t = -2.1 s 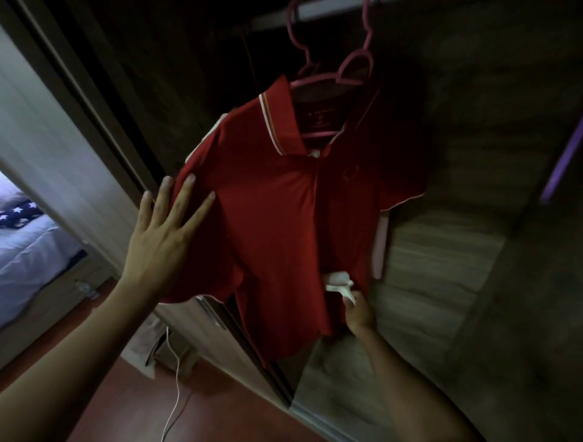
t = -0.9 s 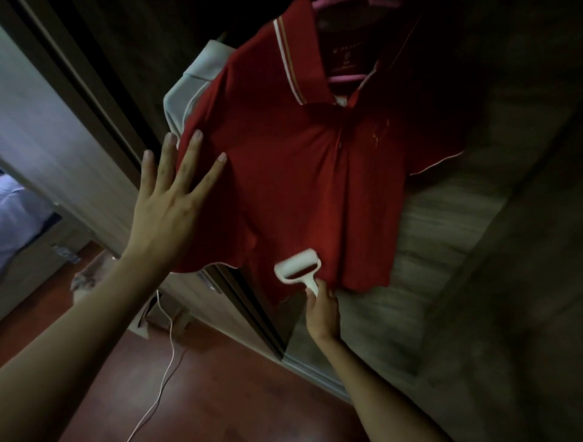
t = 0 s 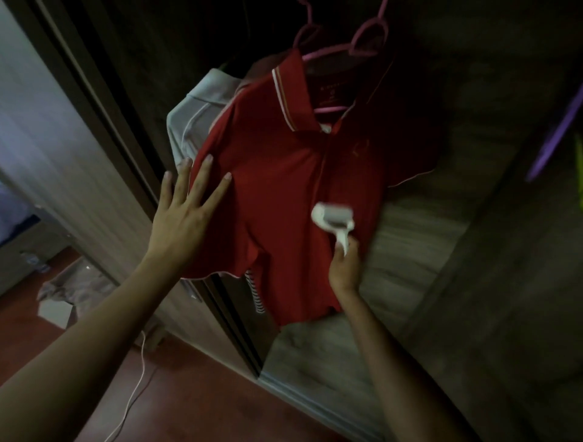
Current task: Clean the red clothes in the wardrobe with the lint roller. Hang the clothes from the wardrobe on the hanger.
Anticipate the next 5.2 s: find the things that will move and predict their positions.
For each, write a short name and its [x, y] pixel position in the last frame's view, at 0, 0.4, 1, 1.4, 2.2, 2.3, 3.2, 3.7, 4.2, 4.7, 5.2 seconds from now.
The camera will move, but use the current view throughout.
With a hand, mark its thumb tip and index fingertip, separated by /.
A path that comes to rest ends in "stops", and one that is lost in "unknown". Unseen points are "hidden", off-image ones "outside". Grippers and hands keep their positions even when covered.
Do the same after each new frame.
white lint roller: [335, 223] [403, 152] [367, 231] [362, 264] hidden hidden hidden hidden hidden hidden hidden
red polo shirt with white trim: [301, 191] [298, 196] [313, 198] [333, 208] [351, 142] stops
left hand: [205, 213]/[225, 170] [209, 226]/[226, 171] [223, 224]/[243, 184] [265, 244]/[280, 205] outside unknown
right hand: [340, 244]/[343, 239] [398, 177]/[404, 172] [372, 251]/[374, 245] [379, 291]/[378, 287] unknown

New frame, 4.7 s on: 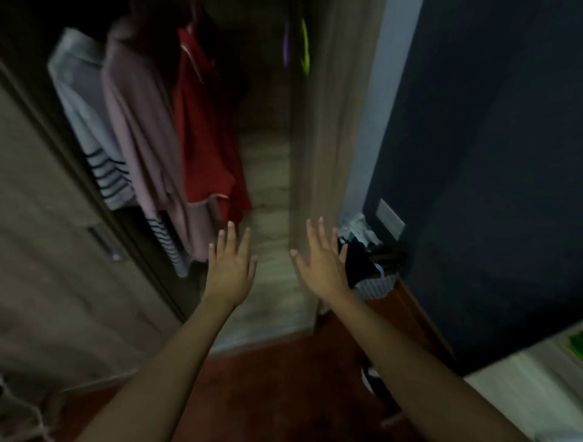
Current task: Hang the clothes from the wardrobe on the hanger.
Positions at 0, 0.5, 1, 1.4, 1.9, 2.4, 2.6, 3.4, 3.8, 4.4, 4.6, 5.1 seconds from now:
left hand: [254, 254]/[245, 229] outside outside outside outside outside outside outside outside outside outside outside
right hand: [294, 249]/[311, 218] outside outside outside outside outside outside outside outside outside outside outside

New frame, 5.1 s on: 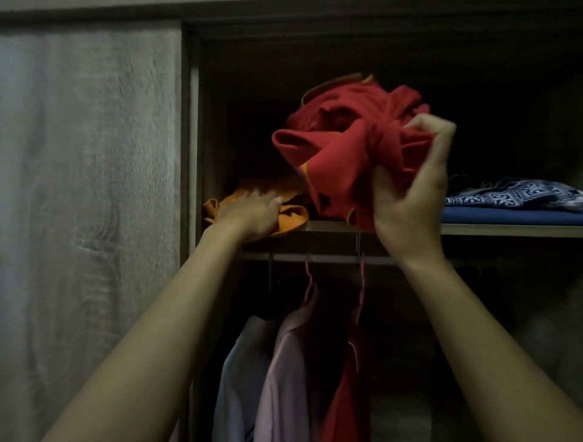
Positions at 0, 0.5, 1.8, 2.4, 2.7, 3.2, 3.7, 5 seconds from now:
red polo shirt with yellow and blue trim: [355, 146] [385, 304] outside outside outside outside outside [389, 427]
purple hanger: [484, 344] [484, 344] [484, 344] [484, 344] [484, 344] [484, 344] [484, 344] [435, 329]
left hand: [277, 195]/[275, 185] [401, 303]/[376, 255] [332, 433]/outside outside outside outside [317, 391]/[305, 391] [365, 308]/[354, 309]
right hand: [375, 157]/[405, 132] [395, 254]/[391, 235] outside outside outside outside outside [435, 283]/[429, 277]

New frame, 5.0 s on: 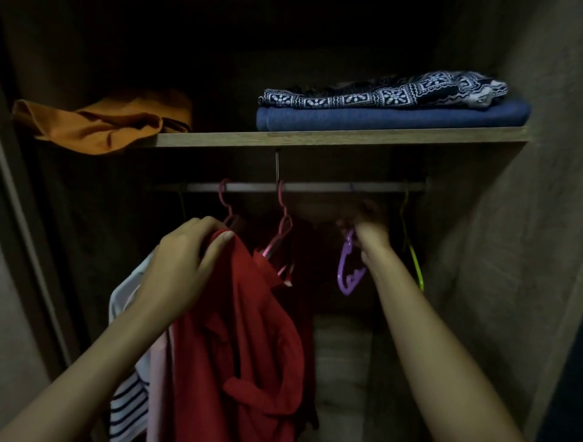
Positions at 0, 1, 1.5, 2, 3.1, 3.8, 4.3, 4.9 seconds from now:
red polo shirt with yellow and blue trim: [237, 346] outside outside outside outside [280, 441] [306, 365] [252, 404]
purple hanger: [352, 255] [242, 329] [159, 304] [204, 341] [260, 291] [318, 246] [320, 220] [304, 216]
left hand: [229, 234]/[227, 237] [98, 257]/[105, 269] [43, 261]/[59, 273] [18, 270]/[38, 272] [148, 319]/[149, 319] [245, 282]/[244, 252] [266, 298]/[253, 256] [253, 306]/[243, 253]
right hand: [353, 210]/[350, 204] [277, 263]/[272, 301] [199, 311]/[190, 332] [184, 336]/[211, 331] [253, 268]/[283, 246] [297, 274]/[296, 278] [316, 248]/[309, 255] [313, 295]/[346, 253]

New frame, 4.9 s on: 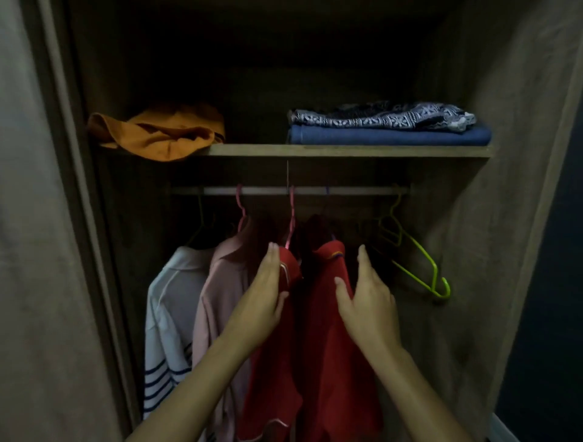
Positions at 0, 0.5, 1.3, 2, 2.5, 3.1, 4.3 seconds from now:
orange T-shirt: [159, 132] [186, 135] [192, 263] [184, 394] [212, 359] [202, 401] [249, 365]
left hand: [281, 291]/[273, 246] [189, 135]/[160, 104] [171, 188]/[174, 187] [183, 230]/[209, 211] [153, 217]/[178, 215] [176, 227]/[203, 211] [153, 192]/[150, 204]
right hand: [337, 277]/[361, 243] [224, 120]/[229, 95] [211, 219]/[190, 210] [250, 296]/[242, 276] [250, 253]/[240, 242] [204, 323]/[202, 316] [332, 325]/[312, 331]

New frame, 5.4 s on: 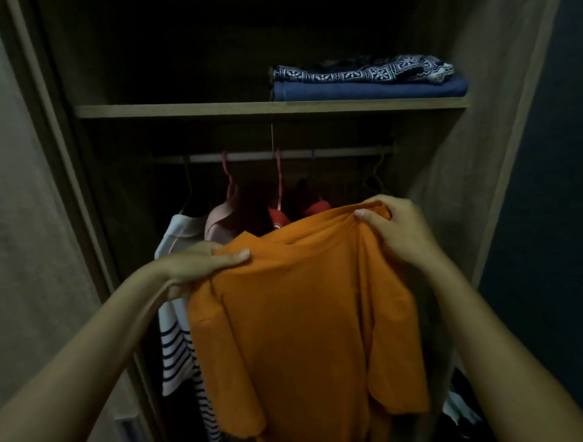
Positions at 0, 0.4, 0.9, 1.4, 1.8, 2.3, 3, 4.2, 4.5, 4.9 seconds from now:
orange T-shirt: [305, 324] [306, 284] [278, 265] [276, 275] [249, 314] [186, 380] [112, 424] [120, 438] [136, 407] [196, 396]
lime green hanger: [375, 180] [375, 180] [362, 215] [369, 219] [360, 212] [340, 165] [259, 162] [184, 218] [217, 282] [296, 302]
left hand: [253, 257]/[252, 263] [274, 176]/[275, 195] [284, 178]/[293, 178] [267, 183]/[268, 183] [233, 202]/[243, 199] [179, 228]/[195, 222] [97, 260]/[124, 248] [141, 259]/[157, 260] [96, 246]/[113, 240] [136, 262]/[156, 254]
right hand: [357, 207]/[353, 210] [361, 198]/[361, 201] [355, 202]/[364, 201] [358, 173]/[355, 185] [346, 184]/[355, 190] [386, 146]/[362, 177] [326, 161]/[303, 169] [266, 214]/[242, 240] [285, 266]/[272, 296] [298, 273]/[304, 304]

